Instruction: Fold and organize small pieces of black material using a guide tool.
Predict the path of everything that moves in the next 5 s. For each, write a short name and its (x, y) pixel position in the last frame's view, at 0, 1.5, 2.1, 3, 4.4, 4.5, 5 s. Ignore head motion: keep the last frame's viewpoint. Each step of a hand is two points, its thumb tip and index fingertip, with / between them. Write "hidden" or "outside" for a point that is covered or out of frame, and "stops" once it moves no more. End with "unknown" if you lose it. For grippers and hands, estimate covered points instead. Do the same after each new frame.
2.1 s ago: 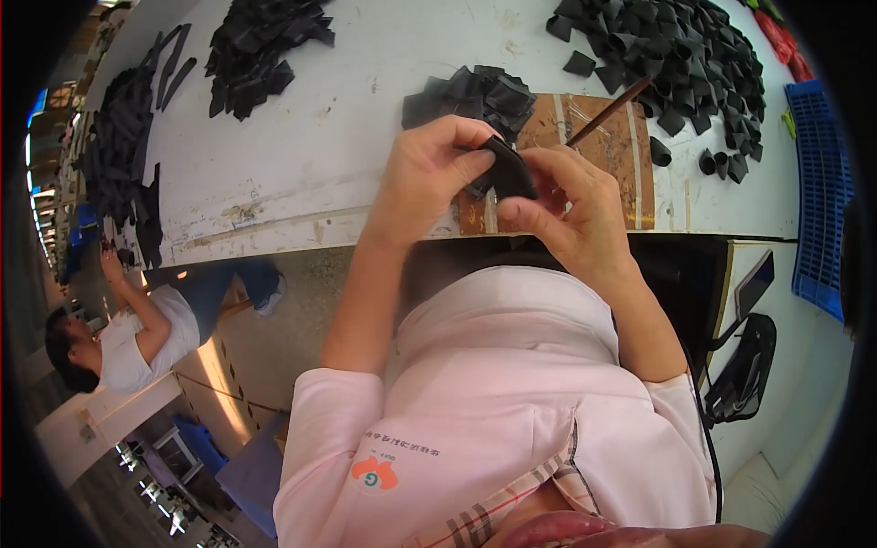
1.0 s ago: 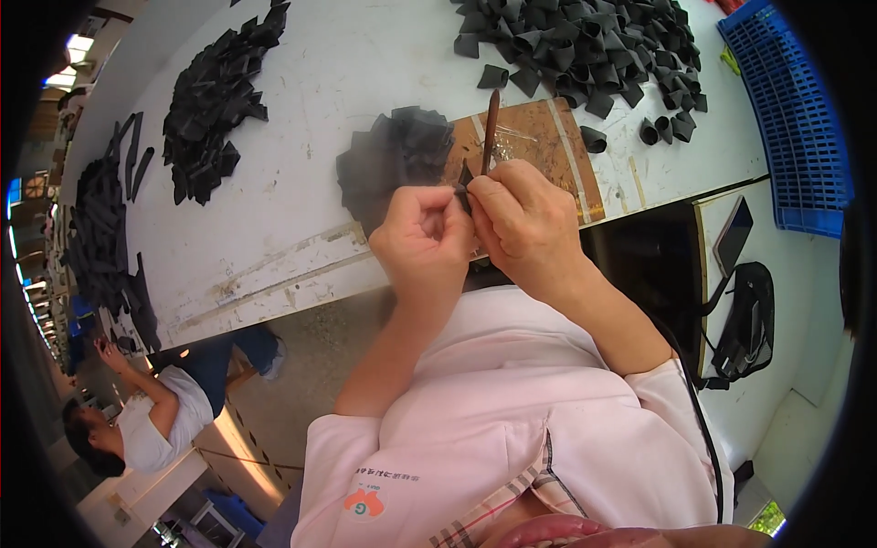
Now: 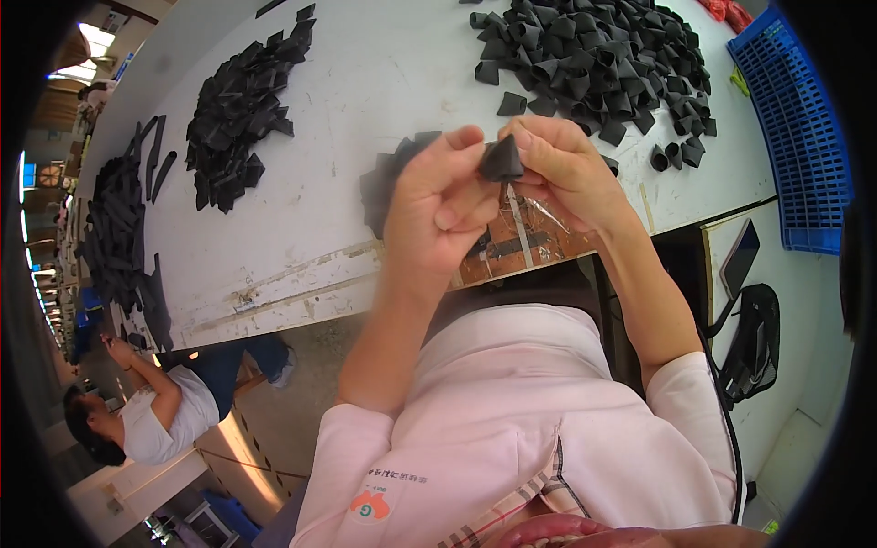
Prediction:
small black fabric piece: hidden (471, 215) (515, 212) (523, 228) (516, 211) (519, 206) (508, 168)
left hand: (470, 149)/(482, 129) (498, 200)/(476, 182) (513, 242)/(505, 232) (515, 225)/(513, 222) (510, 218)/(504, 205) (501, 210)/(496, 202) (468, 158)/(484, 140)
right hand: (518, 129)/(512, 161) (623, 26)/(598, 54) (524, 210)/(512, 217) (529, 219)/(540, 208) (539, 199)/(534, 202) (537, 194)/(535, 204) (517, 134)/(519, 166)

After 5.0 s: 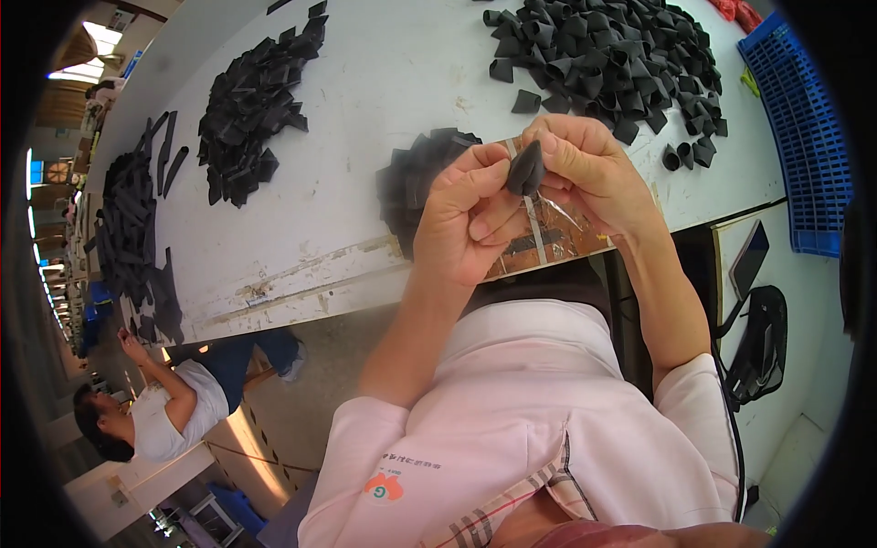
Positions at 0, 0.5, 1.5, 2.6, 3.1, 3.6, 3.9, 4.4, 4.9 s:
small black fabric piece: (526, 169) (512, 150) hidden hidden hidden hidden hidden hidden hidden
small black fabric piece: hidden hidden hidden (530, 242) (526, 248) (510, 227) (513, 234) (523, 183) (536, 161)
left hand: (487, 158)/(502, 140) (485, 136)/(488, 124) (478, 234)/(460, 217) (506, 240)/(510, 238) (501, 239)/(506, 238) (505, 229)/(502, 226) (498, 231)/(498, 216) (487, 175)/(497, 160) (514, 144)/(490, 98)
right hand: (535, 135)/(536, 166) (520, 183)/(543, 145) (602, 107)/(584, 108) (524, 227)/(512, 218) (514, 235)/(509, 223) (518, 227)/(520, 225) (526, 217)/(530, 217) (547, 149)/(546, 193) (546, 154)/(557, 140)

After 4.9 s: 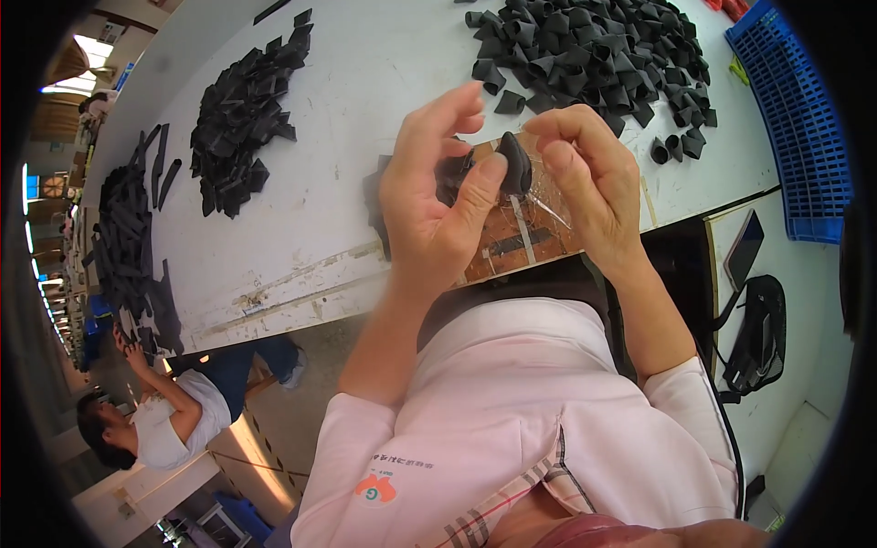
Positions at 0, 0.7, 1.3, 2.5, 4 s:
small black fabric piece: (514, 164) (478, 167) hidden hidden hidden
small black fabric piece: hidden hidden hidden (476, 213) (507, 149)
left hand: (490, 148)/(464, 103) (433, 166)/(445, 151) (432, 196)/(403, 185) (456, 227)/(458, 216) (471, 163)/(464, 123)
right hand: (524, 156)/(537, 141) (503, 175)/(515, 169) (586, 105)/(568, 124) (485, 204)/(480, 220) (523, 118)/(519, 158)

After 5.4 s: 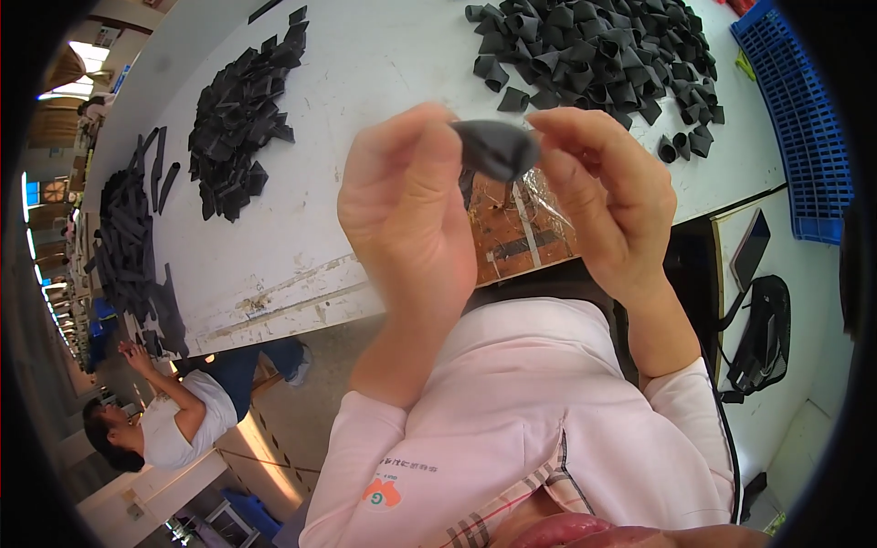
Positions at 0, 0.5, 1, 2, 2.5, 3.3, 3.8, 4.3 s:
small black fabric piece: (496, 148) (470, 157) (486, 170) (503, 163) hidden hidden hidden hidden
left hand: (434, 145)/(444, 127) (416, 154)/(430, 142) (444, 170)/(445, 165) (492, 165)/(486, 154) (388, 246)/(376, 239) (452, 231)/(456, 225) (472, 228)/(475, 226) (473, 225)/(466, 216)
right hand: (536, 168)/(541, 131) (511, 175)/(512, 141) (509, 184)/(503, 155) (513, 176)/(520, 163) (555, 154)/(537, 175) (471, 253)/(483, 247) (493, 248)/(500, 236) (504, 231)/(506, 221)

